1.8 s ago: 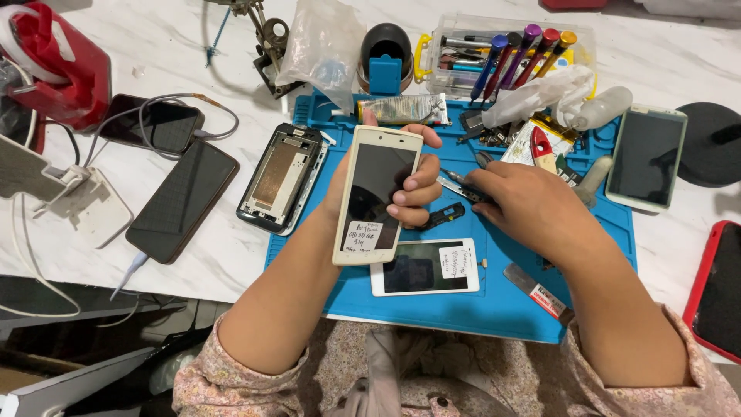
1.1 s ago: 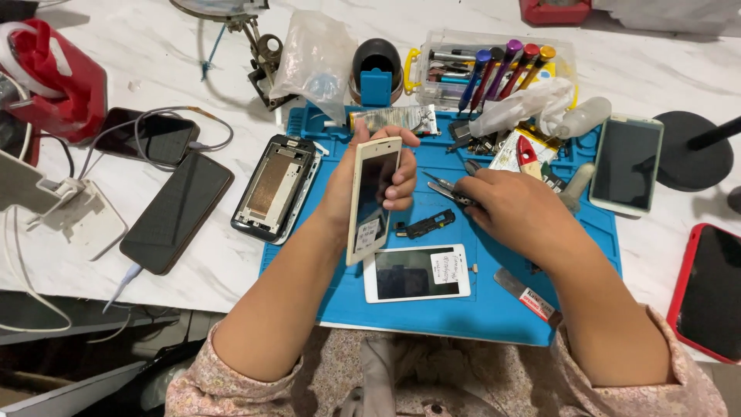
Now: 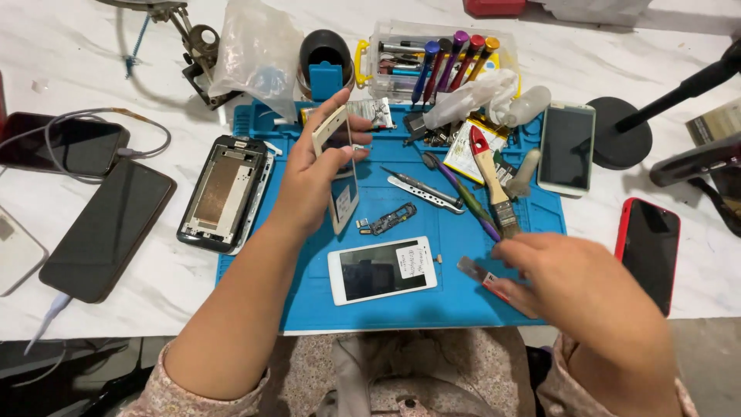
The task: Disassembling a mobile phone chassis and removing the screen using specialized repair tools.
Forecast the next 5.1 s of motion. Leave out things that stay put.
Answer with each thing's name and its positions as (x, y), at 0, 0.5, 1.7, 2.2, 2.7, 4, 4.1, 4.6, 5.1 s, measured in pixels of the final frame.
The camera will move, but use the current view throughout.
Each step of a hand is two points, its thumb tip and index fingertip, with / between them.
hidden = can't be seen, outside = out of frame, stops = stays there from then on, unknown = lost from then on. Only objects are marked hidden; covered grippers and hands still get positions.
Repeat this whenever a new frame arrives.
cream-white phone with handwritten label: (337, 169) (317, 166) (226, 148) (222, 144) (224, 144) (231, 145) (230, 145) (232, 145) (237, 144)
white screen assembly with sticker: (382, 270) (368, 271) (350, 269) stops
black oblong phone speaker module: (394, 218) (394, 218) (360, 181) (362, 160) (399, 155) stops
tiny black and silver phone component: (362, 222) (362, 222) (362, 222) (362, 222) (362, 222) (390, 176) hidden hidden hidden
left hand: (349, 151)/(350, 91) (314, 126)/(320, 86) (194, 114)/(176, 71) (185, 114)/(168, 70) (191, 114)/(172, 72) (195, 114)/(181, 69) (195, 114)/(178, 70) (197, 114)/(183, 70) (205, 112)/(193, 70)
right hand: (492, 288)/(506, 268) (391, 302)/(399, 253) (376, 190)/(359, 171) (378, 171)/(365, 156) (404, 170)/(395, 151) (393, 182)/(380, 176) (414, 156)/(403, 150) (383, 207)/(374, 200) (383, 191)/(382, 187)

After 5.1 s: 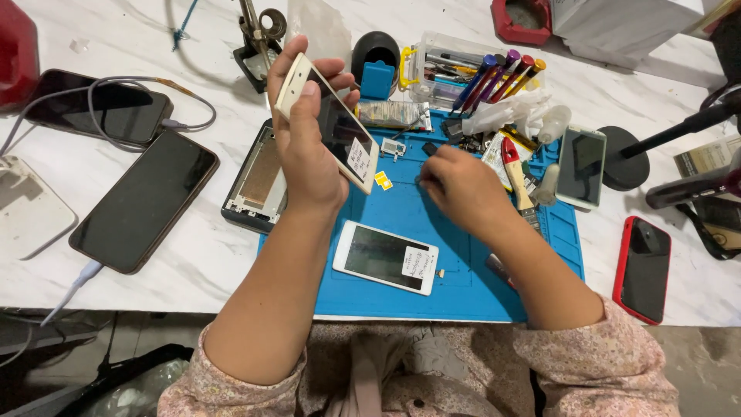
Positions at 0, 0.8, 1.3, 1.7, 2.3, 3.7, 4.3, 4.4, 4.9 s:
cream-white phone with handwritten label: (330, 123) (438, 173) (474, 197) (469, 198) (463, 200) (483, 208) stops
flat metal pry tool with red label: (502, 272) (524, 280) (618, 244) (562, 247) (561, 247) (597, 229) (601, 219) (601, 222) (592, 229)
left hand: (312, 88)/(302, 48) (449, 146)/(468, 122) (482, 181)/(496, 159) (480, 184)/(490, 165) (474, 183)/(481, 165) (488, 196)/(494, 169) (480, 202)/(479, 185) (483, 204)/(481, 187) (484, 200)/(492, 173)
right hand: (425, 187)/(424, 183) (522, 294)/(530, 281) (580, 256)/(585, 255) (556, 257)/(553, 247) (544, 239)/(538, 245) (537, 211)/(544, 203) (547, 200)/(550, 203) (544, 203)/(550, 205) (539, 208)/(544, 213)

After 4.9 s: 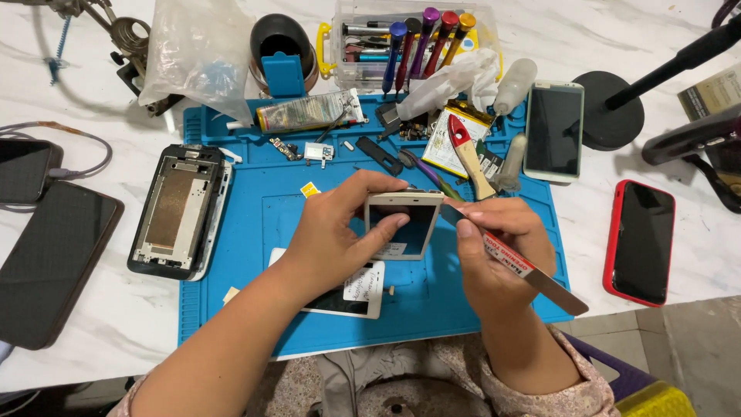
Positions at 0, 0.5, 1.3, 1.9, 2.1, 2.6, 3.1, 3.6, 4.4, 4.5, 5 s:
flat metal pry tool with red label: (513, 258) (489, 261) (469, 259) (501, 219) (504, 216) (477, 249) (469, 254) (470, 258) (505, 224) (504, 224) (511, 257)
left hand: (402, 216)/(403, 185) (405, 221)/(404, 196) (398, 219)/(392, 192) (396, 217)/(390, 190) (395, 218)/(388, 188) (398, 217)/(387, 185) (399, 216)/(385, 188) (398, 216)/(387, 188) (402, 223)/(395, 190) (400, 222)/(395, 189) (404, 214)/(392, 169)
right hand: (468, 219)/(476, 223) (459, 211)/(464, 220) (439, 210)/(442, 219) (452, 202)/(463, 205) (453, 204)/(465, 205) (440, 208)/(444, 214) (440, 209)/(444, 215) (439, 216)/(442, 223) (455, 222)/(470, 217) (454, 223)/(468, 220) (460, 227)/(473, 227)

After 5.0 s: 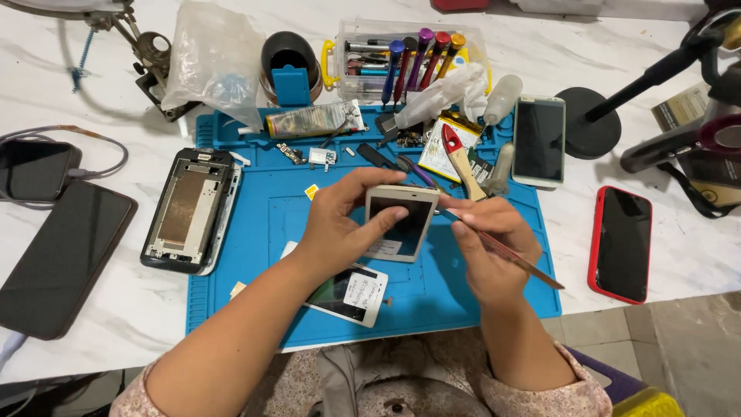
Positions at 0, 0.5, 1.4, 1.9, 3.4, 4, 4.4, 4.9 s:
cream-white phone with handwritten label: (398, 224) (393, 238) (373, 277) (375, 276) (373, 273) (384, 256) (388, 259) (399, 249)
flat metal pry tool with red label: (501, 249) (478, 270) (441, 276) (457, 256) (467, 260) (478, 281) (469, 280) (491, 277)
left hand: (404, 210)/(394, 169) (414, 229)/(407, 192) (381, 236)/(393, 229) (377, 234)/(388, 231) (385, 236)/(388, 229) (401, 239)/(410, 226) (410, 244)/(406, 241) (411, 231)/(415, 227)
right hand: (455, 223)/(466, 223) (441, 240)/(452, 240) (425, 255)/(425, 263) (427, 249)/(428, 256) (426, 256)/(428, 258) (442, 242)/(446, 248) (444, 248)/(446, 259) (438, 262)/(453, 264)

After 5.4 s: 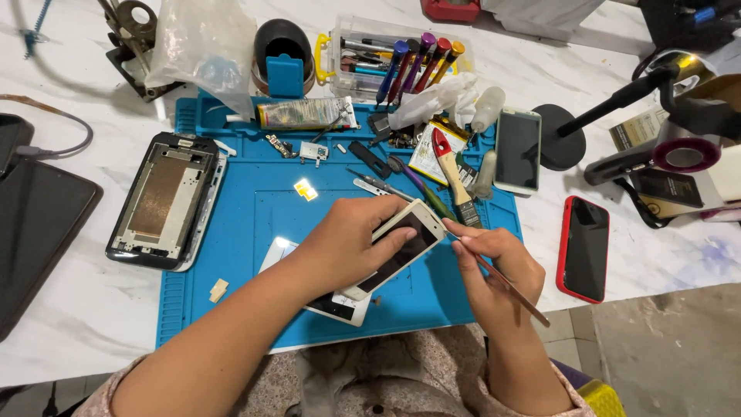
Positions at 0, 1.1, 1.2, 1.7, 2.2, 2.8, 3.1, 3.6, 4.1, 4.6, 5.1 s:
cream-white phone with handwritten label: (391, 249) (393, 264) (392, 265) (399, 260) (398, 269) (398, 271) (401, 270) (406, 262) (417, 272) (423, 276) (430, 268)
flat metal pry tool with red label: (498, 276) (512, 246) (511, 246) (492, 281) (520, 272) (512, 248) (526, 243) (498, 306) (501, 365) (533, 292) (525, 297)
left hand: (412, 227)/(415, 220) (418, 243)/(415, 246) (416, 245)/(416, 247) (421, 244)/(418, 245) (421, 247)/(419, 251) (422, 249)/(422, 254) (423, 250)/(425, 249) (418, 242)/(424, 230) (429, 287)/(412, 257) (428, 277)/(410, 261) (424, 268)/(407, 259)
right hand: (455, 239)/(463, 246) (461, 245)/(471, 248) (462, 245)/(472, 248) (464, 256)/(466, 267) (465, 250)/(479, 261) (466, 256)/(479, 253) (475, 251)/(487, 250) (452, 267)/(456, 267) (453, 310)/(457, 304) (467, 277)/(475, 284) (465, 280)/(472, 282)

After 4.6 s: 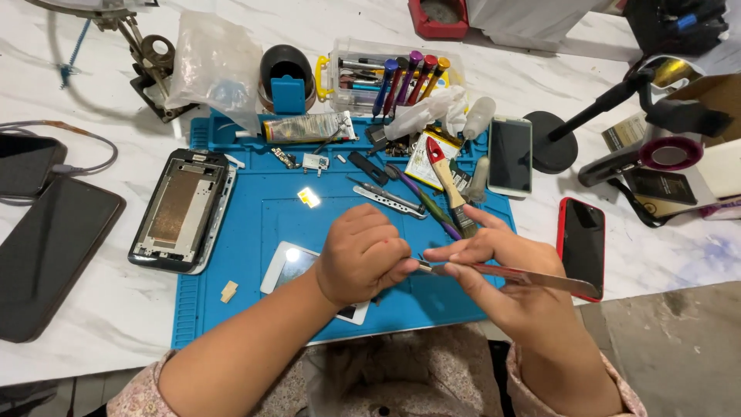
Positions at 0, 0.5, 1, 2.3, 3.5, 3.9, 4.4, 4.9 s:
cream-white phone with handwritten label: (412, 266) (418, 258) (416, 253) (409, 249) (387, 240) stops
flat metal pry tool with red label: (509, 275) (504, 282) (492, 330) (435, 327) (494, 253) (483, 247) (427, 285) (481, 230)
left hand: (415, 266)/(402, 255) (411, 257)/(398, 253) (414, 251)/(400, 249) (410, 252)/(396, 251) (377, 192)/(379, 214) (387, 190)/(386, 214) (393, 207)/(387, 227) (388, 205)/(387, 226)
right hand: (450, 264)/(458, 271) (451, 269)/(457, 270) (448, 282)/(450, 285) (431, 268)/(425, 294) (445, 229)/(457, 232) (436, 222)/(450, 227) (416, 225)/(415, 236) (430, 213)/(441, 219)

